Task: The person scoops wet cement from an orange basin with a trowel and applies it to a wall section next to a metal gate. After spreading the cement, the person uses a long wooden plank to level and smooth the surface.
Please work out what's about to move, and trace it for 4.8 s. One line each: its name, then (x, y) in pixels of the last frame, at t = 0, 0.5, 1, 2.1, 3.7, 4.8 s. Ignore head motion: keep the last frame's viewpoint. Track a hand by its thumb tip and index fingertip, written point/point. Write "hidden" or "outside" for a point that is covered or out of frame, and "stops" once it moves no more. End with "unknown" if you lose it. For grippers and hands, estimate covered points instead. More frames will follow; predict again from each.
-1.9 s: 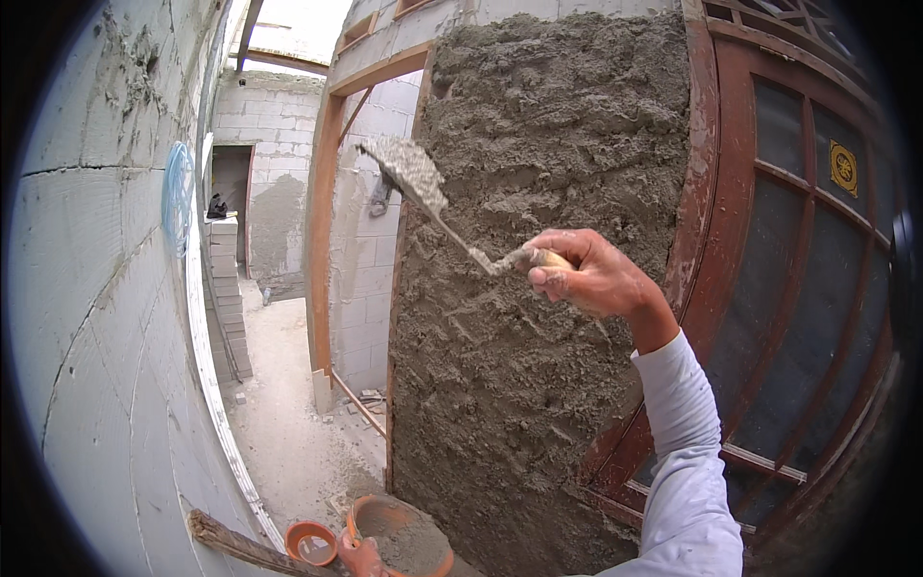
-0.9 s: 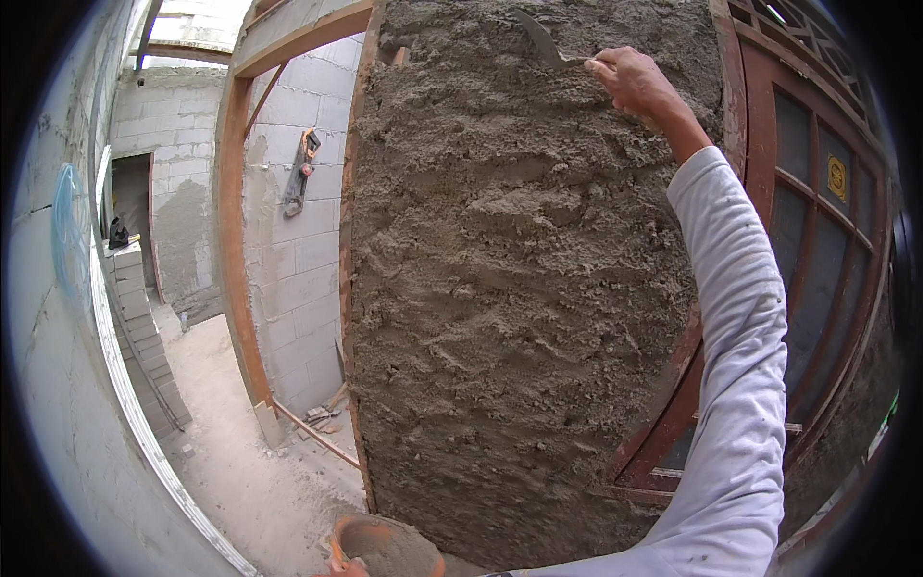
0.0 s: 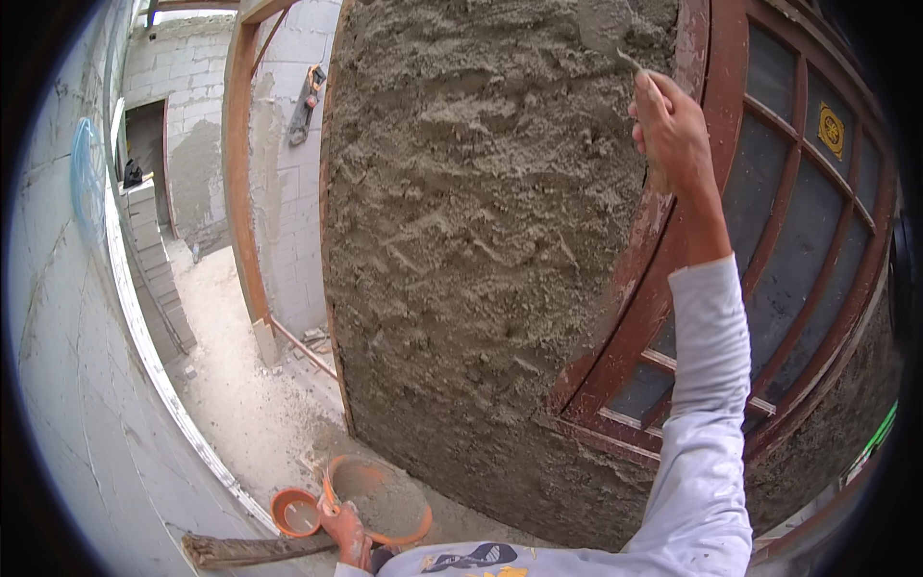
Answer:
steel trowel with wooden handle: (623, 55) (519, 513) (495, 531) (466, 178) (379, 369) (654, 336)
orange cement bucket with wire handle: (375, 501) (460, 529) (469, 512) (323, 504) (348, 457) (415, 512)
left hand: (351, 502)/(332, 484) (442, 539)/(430, 520) (464, 517)/(454, 510) (298, 513)/(277, 489) (313, 468)/(302, 445) (394, 514)/(376, 495)
right hand: (637, 77)/(635, 73) (555, 522)/(547, 507) (521, 542)/(512, 526) (493, 191)/(496, 189) (424, 398)/(428, 372) (709, 361)/(701, 338)

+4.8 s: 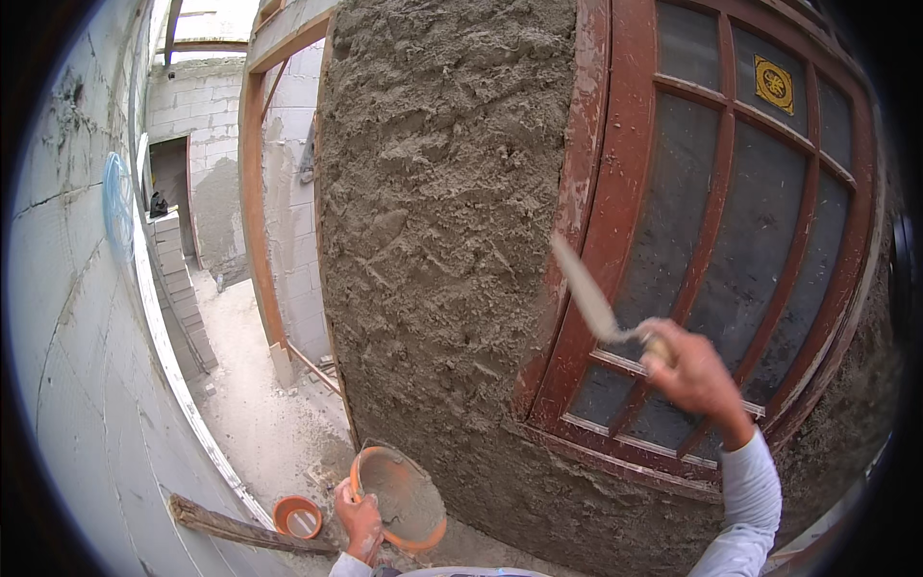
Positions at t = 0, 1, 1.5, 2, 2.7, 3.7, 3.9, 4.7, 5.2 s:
steel trowel with wooden handle: (609, 330) (433, 407) (528, 3) (567, 469) (483, 500) (719, 106) (601, 454) (475, 553) (395, 504)
orange cement bucket with wire handle: (397, 498) (396, 483) (353, 509) (437, 518) (452, 478) (367, 511) (436, 513) (445, 530) (380, 445)
left hand: (377, 496)/(364, 476) (352, 497)/(338, 475) (316, 527)/(301, 507) (409, 521)/(394, 498) (419, 492)/(402, 468) (336, 521)/(317, 493) (397, 515)/(385, 490) (420, 529)/(411, 503) (388, 458)/(386, 452)
right hand: (670, 356)/(664, 333) (500, 427)/(490, 392) (573, 15)/(561, 36) (606, 492)/(602, 467) (524, 515)/(512, 491) (736, 140)/(720, 131) (618, 469)/(603, 468) (511, 556)/(494, 540) (401, 511)/(399, 513)

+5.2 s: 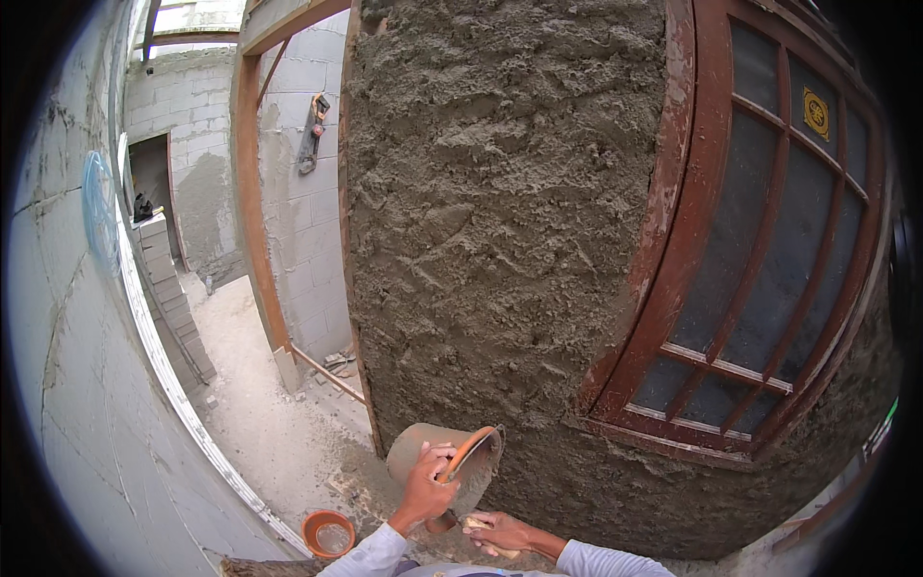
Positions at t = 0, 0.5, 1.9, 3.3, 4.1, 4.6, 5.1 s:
steel trowel with wooden handle: (461, 521) (524, 289) (446, 449) (710, 14) outside (600, 30) (507, 126)
orange cement bucket with wire handle: (444, 466) (400, 424) (398, 432) (377, 423) (359, 415) (329, 425) (336, 437)
left hand: (455, 478)/(453, 473) (379, 427)/(378, 411) (387, 437)/(385, 415) (351, 426)/(352, 408) (319, 426)/(316, 413) (300, 440)/(297, 431) (317, 449)/(314, 436)
right hand: (472, 528)/(465, 529) (520, 336)/(515, 308) (453, 483)/(456, 457) (637, 55)/(685, 32) outside outside (508, 193)/(521, 153)

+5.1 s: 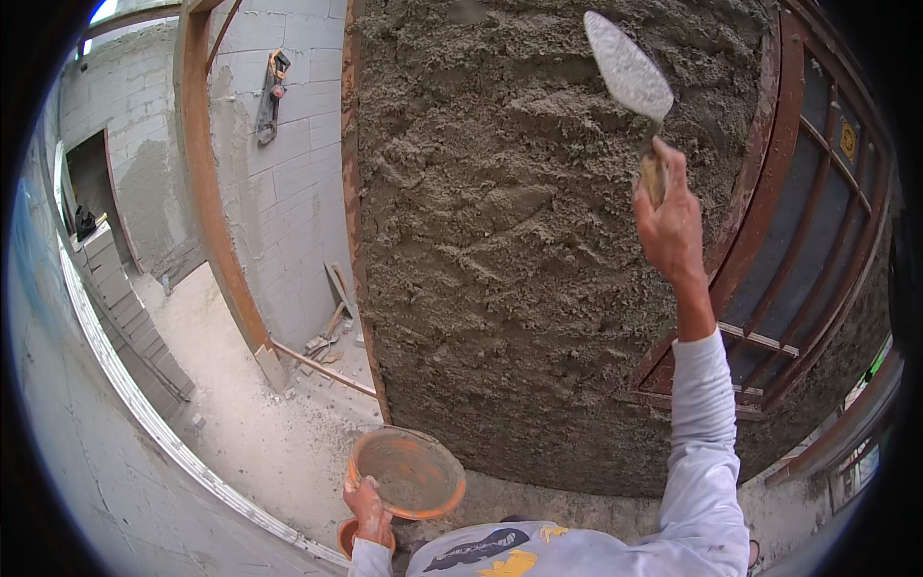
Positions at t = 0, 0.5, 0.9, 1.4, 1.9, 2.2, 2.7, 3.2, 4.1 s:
steel trowel with wooden handle: (652, 115) (532, 508) (626, 522) (630, 534) (612, 565) hidden hidden hidden hidden
orange cement bucket with wire handle: (405, 473) (488, 500) (605, 526) (625, 538) (610, 557) (602, 569) stops
long wooden plank: hidden outside outside outside outside outside (435, 506) (518, 464) (517, 458)
left hand: (373, 481)/(364, 466) (459, 505)/(446, 486) (593, 524)/(590, 505) (568, 562)/(549, 561) outside outside (345, 497)/(339, 481) (380, 430)/(389, 439) (383, 415)/(397, 409)
right hand: (647, 196)/(668, 152) (564, 535)/(557, 521) (630, 498)/(630, 479) (633, 553)/(635, 552) (617, 558)/(618, 555) (608, 532)/(606, 531) (553, 518)/(547, 540) (625, 454)/(616, 463) (612, 465)/(605, 460)

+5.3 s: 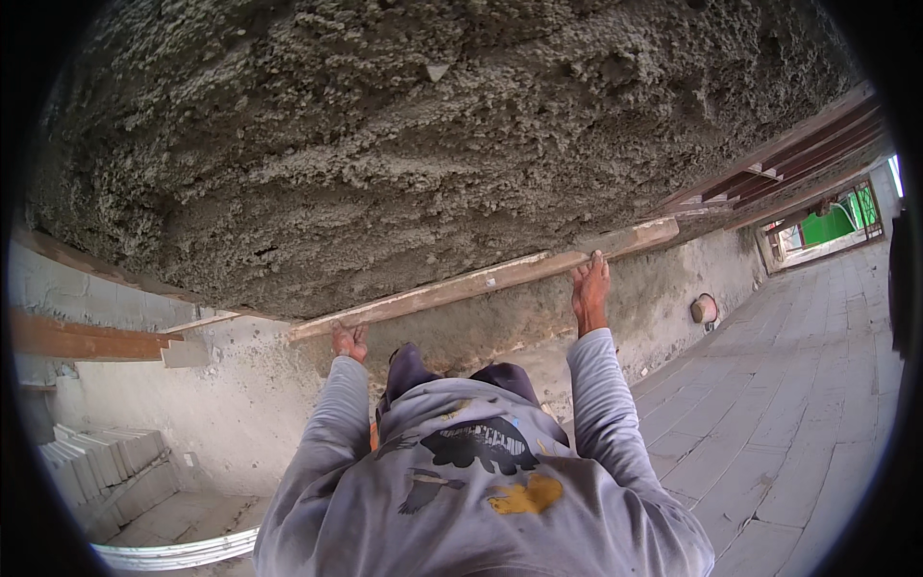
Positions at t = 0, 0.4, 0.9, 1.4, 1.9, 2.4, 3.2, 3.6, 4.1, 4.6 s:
long wooden plank: (487, 280) (486, 275) (469, 276) (463, 271) (446, 266) (443, 248) (474, 207) (477, 220) (448, 205) (455, 168)
left hand: (327, 320)/(340, 323) (315, 319)/(330, 322) (306, 317)/(322, 319) (296, 316)/(308, 317) (285, 311)/(294, 322) (256, 300)/(264, 307) (146, 286)/(163, 270) (217, 277)/(220, 270) (200, 251)/(211, 249) (154, 222)/(168, 217)
right hand: (596, 252)/(596, 250) (594, 249)/(596, 250) (622, 241)/(614, 240) (642, 233)/(631, 235) (661, 227)/(645, 228) (664, 220)/(643, 220) (695, 197)/(661, 189) (692, 203)/(668, 196) (699, 203)/(679, 193) (709, 192)/(686, 178)

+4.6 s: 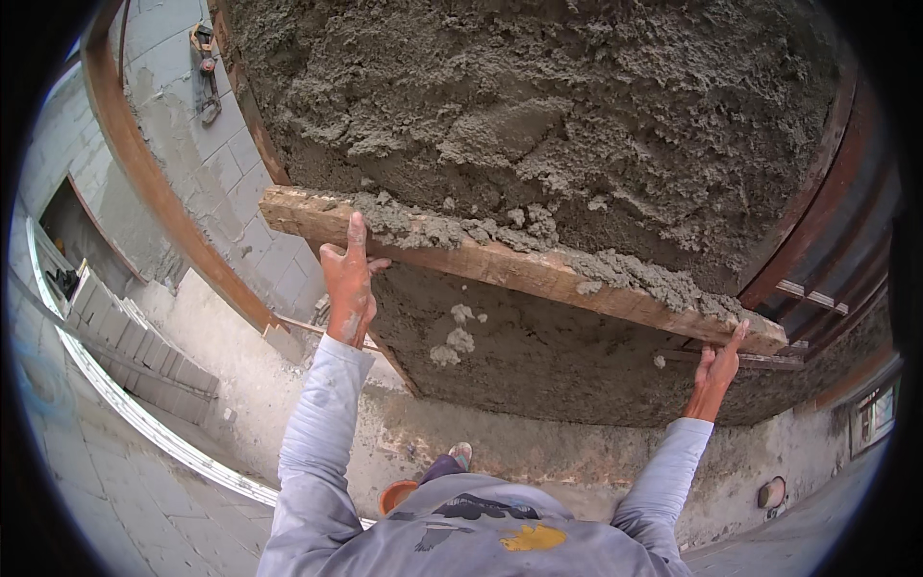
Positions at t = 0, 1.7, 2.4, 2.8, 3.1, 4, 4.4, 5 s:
long wooden plank: (526, 270) (539, 189) (569, 149) outside outside (659, 399) (610, 409) (667, 379)
left hand: (349, 211)/(350, 219) (312, 113)/(326, 127) (318, 60)/(337, 87) outside outside (470, 435)/(466, 446) (415, 509)/(411, 510) (505, 445)/(483, 414)
right hand: (745, 322)/(734, 316) (786, 277)/(769, 265) (800, 266)/(785, 257) (834, 88)/(817, 95) (847, 124)/(828, 121) (666, 404)/(702, 385) (591, 433)/(623, 418) (810, 337)/(808, 339)

